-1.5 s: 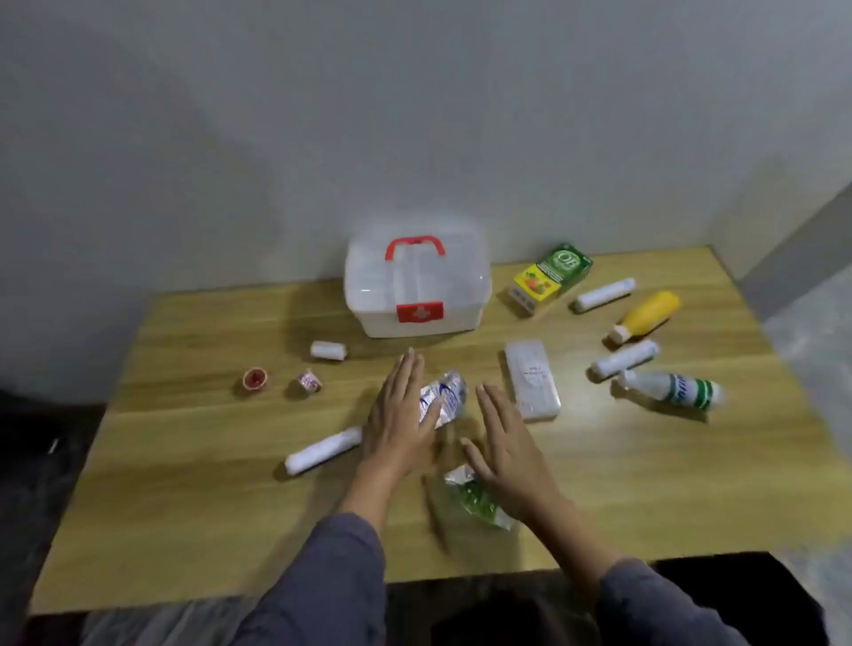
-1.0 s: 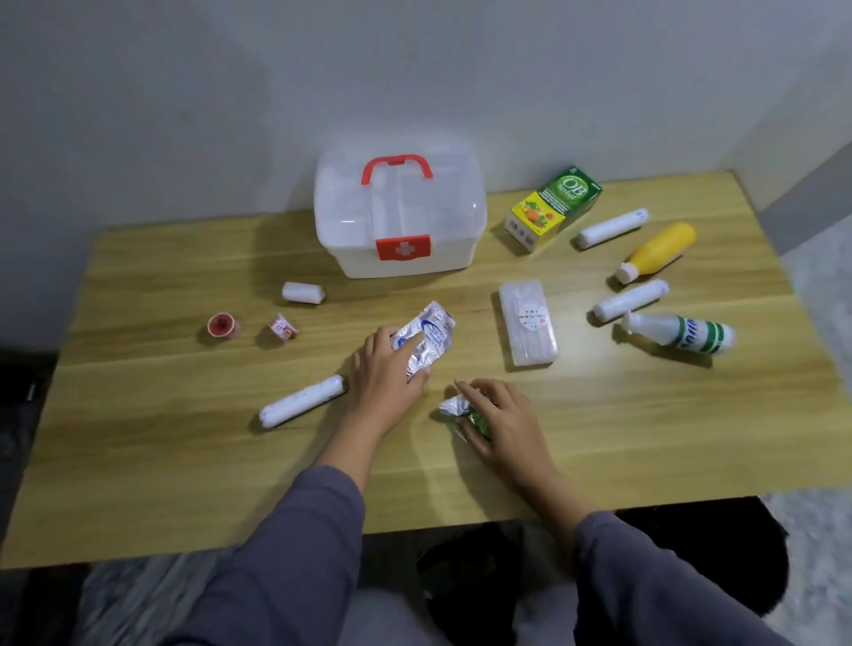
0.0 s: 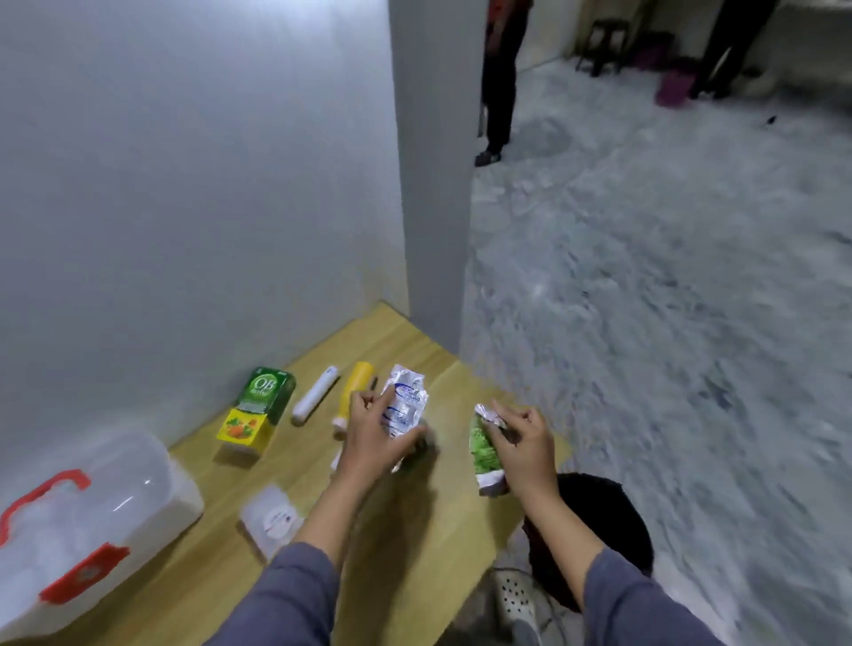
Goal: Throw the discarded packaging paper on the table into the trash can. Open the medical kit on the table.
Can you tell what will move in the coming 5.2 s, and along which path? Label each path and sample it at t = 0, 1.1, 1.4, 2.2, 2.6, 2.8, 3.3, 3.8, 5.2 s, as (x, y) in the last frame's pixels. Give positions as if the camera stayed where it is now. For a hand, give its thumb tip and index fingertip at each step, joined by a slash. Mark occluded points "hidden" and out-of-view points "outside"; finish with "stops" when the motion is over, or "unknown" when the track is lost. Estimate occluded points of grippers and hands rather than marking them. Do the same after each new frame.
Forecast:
silver and blue foil wrapper: (403, 402) (604, 493) (628, 498) hidden hidden hidden hidden hidden hidden
green foil wrapper: (486, 449) (615, 528) hidden hidden hidden hidden hidden hidden hidden
left hand: (424, 427)/(396, 386) (619, 513)/(591, 476) (650, 498)/(624, 458) (446, 364)/(418, 308) (136, 496)/(82, 441) (82, 586)/(14, 524) (72, 593)/(9, 547) (76, 598)/outside (84, 642)/outside
right hand: (483, 426)/(490, 403) (624, 532)/(650, 538) (652, 518)/(676, 522) (468, 354)/(479, 312) (168, 471)/(159, 414) (106, 562)/(90, 499) (116, 565)/(87, 511) (92, 580)/(66, 578) (111, 471)/(91, 401)

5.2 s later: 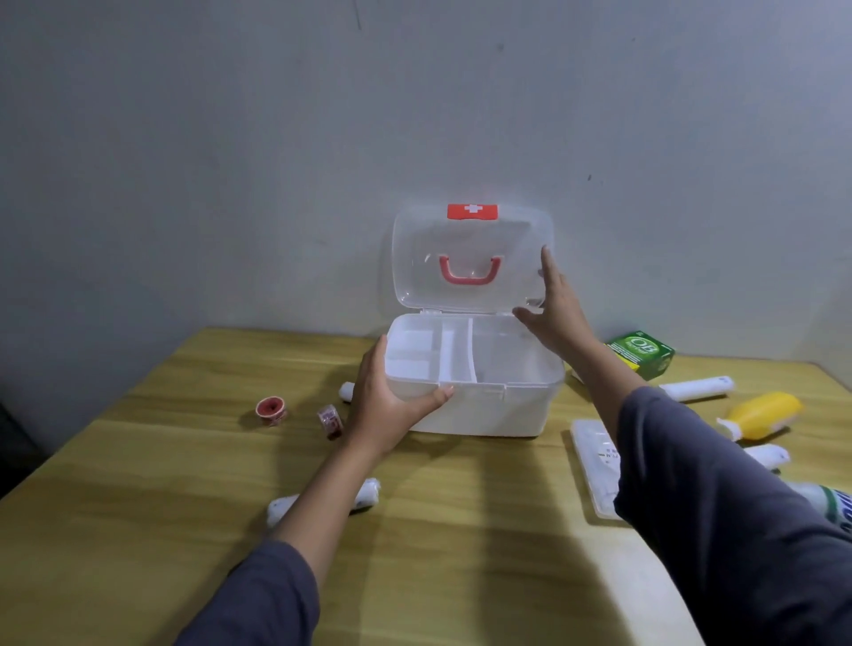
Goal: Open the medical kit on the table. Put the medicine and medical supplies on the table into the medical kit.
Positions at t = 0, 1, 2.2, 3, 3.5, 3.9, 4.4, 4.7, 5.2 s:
green and yellow medicine box: (635, 357) (629, 354) (511, 351) (491, 357) (485, 357) (493, 361) stops
clear flat plastic case: (599, 466) (599, 466) (599, 466) (599, 466) (599, 466) (599, 466) (627, 405) (548, 322) (489, 345)
right hand: (517, 306)/(549, 245) (586, 361)/(643, 349) (518, 357)/(524, 313) (501, 370)/(489, 342) (486, 372)/(482, 352) (572, 355)/(572, 339) (608, 410)/(641, 416) (540, 345)/(561, 317) (478, 369)/(481, 323)

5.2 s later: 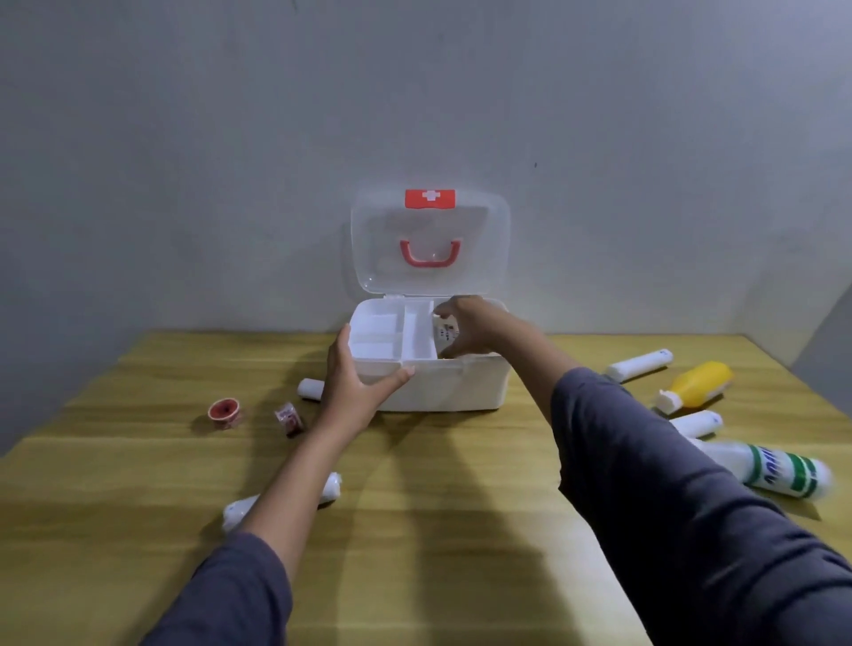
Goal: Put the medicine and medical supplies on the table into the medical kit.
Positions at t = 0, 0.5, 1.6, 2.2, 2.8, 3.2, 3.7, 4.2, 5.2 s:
white bottle with green label: (765, 469) (765, 469) (741, 453) (481, 320) (450, 335) stops
yellow bottle with white cap: (696, 386) (696, 386) (696, 386) (696, 386) (696, 386) (691, 383) (705, 381) (627, 388) (484, 343)
right hand: (437, 357)/(438, 312) (432, 350)/(443, 324) (679, 437)/(684, 418) (468, 305)/(473, 290) (559, 329)/(558, 315) (664, 396)/(653, 379) (622, 373)/(617, 374) (637, 415)/(607, 379) (473, 345)/(474, 322)

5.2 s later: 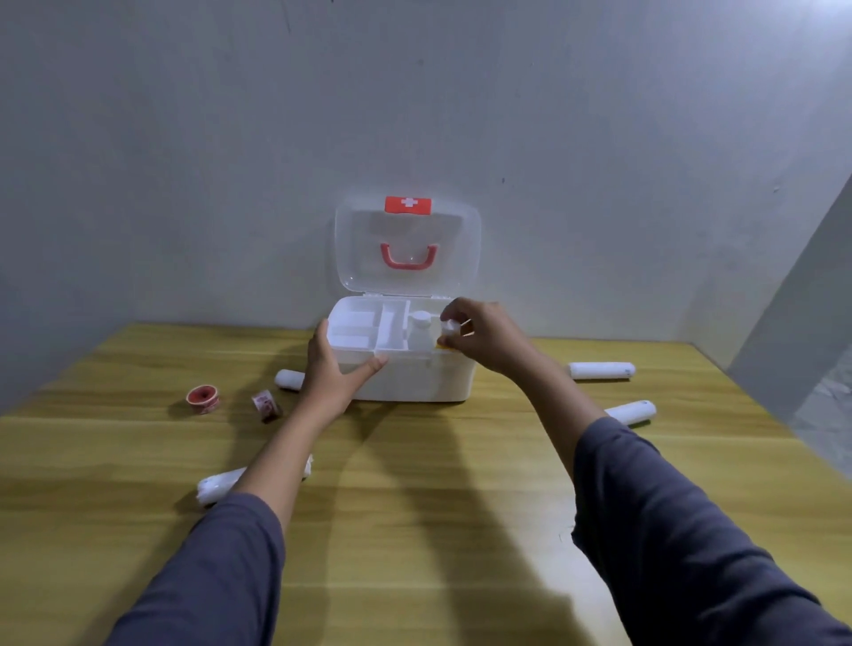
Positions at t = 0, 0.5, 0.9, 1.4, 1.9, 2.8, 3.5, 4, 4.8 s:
long white gauze roll: (600, 370) (600, 370) (590, 368) (539, 370) (491, 266) (448, 281) hidden hidden hidden
long white gauze roll: (628, 414) (628, 414) (585, 382) (538, 377) (473, 273) (435, 286) hidden hidden hidden
red and white tape roll: (202, 398) (202, 398) (202, 398) (202, 398) (202, 398) (202, 398) (202, 398) (202, 398) (237, 383)
left hand: (386, 354)/(335, 315) (384, 354)/(332, 316) (382, 355)/(325, 316) (381, 355)/(329, 316) (386, 353)/(340, 314) (383, 352)/(327, 311) (383, 352)/(327, 312) (386, 357)/(315, 312) (292, 388)/(254, 367)
right hand: (440, 339)/(443, 319) (582, 421)/(590, 383) (558, 386)/(579, 348) (516, 382)/(537, 369) (473, 241)/(480, 249) (430, 289)/(446, 284) (447, 299)/(449, 292) (469, 329)/(462, 333) (471, 328)/(456, 324)

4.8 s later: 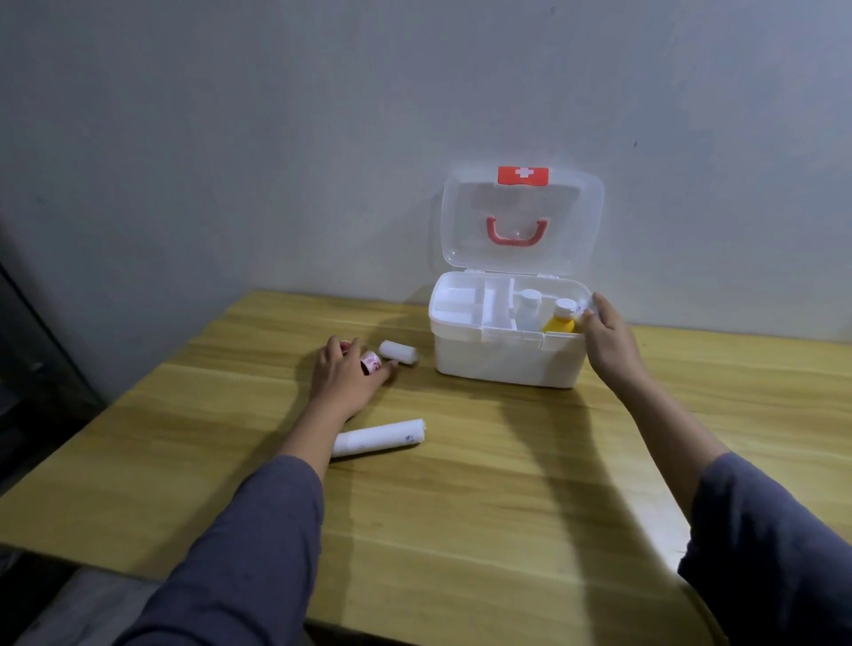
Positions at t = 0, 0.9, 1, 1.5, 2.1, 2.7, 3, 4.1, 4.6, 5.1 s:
red and white tape roll: (343, 350) hidden hidden hidden (455, 270) (452, 274) (458, 285) (459, 286) (457, 287) (452, 288)
red and white tape roll: (371, 362) (428, 268) (455, 268) (463, 281) (471, 294) stops
left hand: (395, 359)/(358, 337) (454, 269)/(430, 256) (476, 270)/(450, 257) (484, 281)/(473, 265) (460, 278)/(460, 267) (458, 279)/(457, 264) (459, 279)/(464, 275) (463, 277)/(458, 287) (462, 281)/(459, 287) (451, 285)/(440, 264)
right hand: (585, 311)/(567, 305) (591, 309)/(587, 292) stops

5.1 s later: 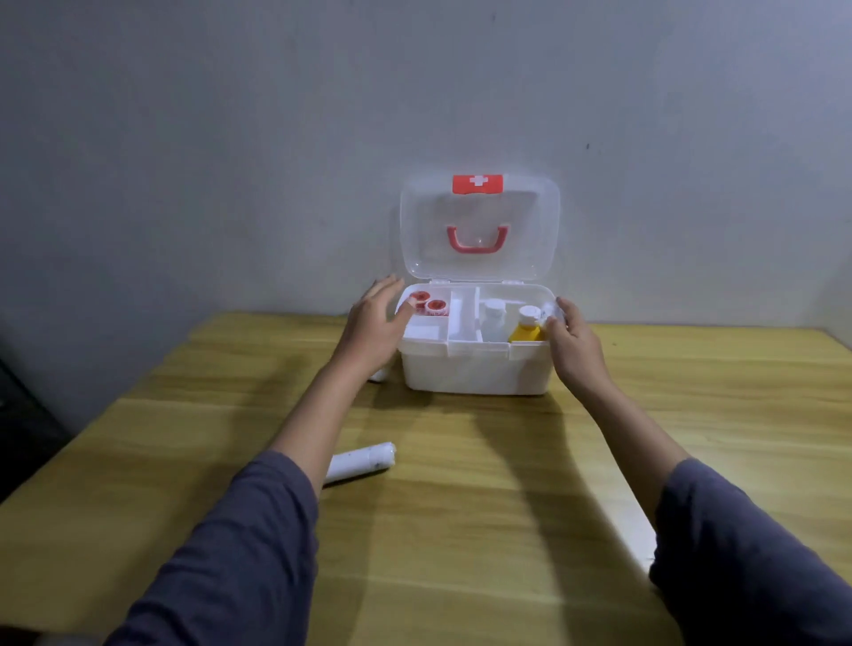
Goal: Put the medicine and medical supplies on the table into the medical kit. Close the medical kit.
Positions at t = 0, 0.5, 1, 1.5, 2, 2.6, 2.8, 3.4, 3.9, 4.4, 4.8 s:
long white gauze roll: (357, 464) (360, 452) (375, 380) (352, 379) (417, 310) (430, 295) (452, 284) (466, 309) (460, 317) stops
short white gauze roll: (378, 374) (378, 374) (376, 364) (355, 368) (417, 301) hidden hidden hidden hidden (420, 330) (420, 330)
left hand: (412, 299)/(401, 278) (384, 436)/(369, 391) (389, 365)/(374, 366) (370, 374)/(341, 375) (440, 305)/(416, 292) (445, 280)/(421, 290) (457, 275)/(441, 309) (468, 296)/(459, 295) (451, 294)/(435, 266) (453, 341)/(429, 297) (449, 340)/(423, 294)
right hand: (551, 317)/(548, 298) (553, 318)/(554, 297) (554, 320)/(559, 298) (552, 319)/(555, 297) (551, 317)/(556, 296) (552, 317)/(555, 296) (553, 318)/(556, 295) (551, 318)/(554, 294) (550, 318)/(554, 295) (548, 253)/(552, 229) (484, 191)/(484, 173)

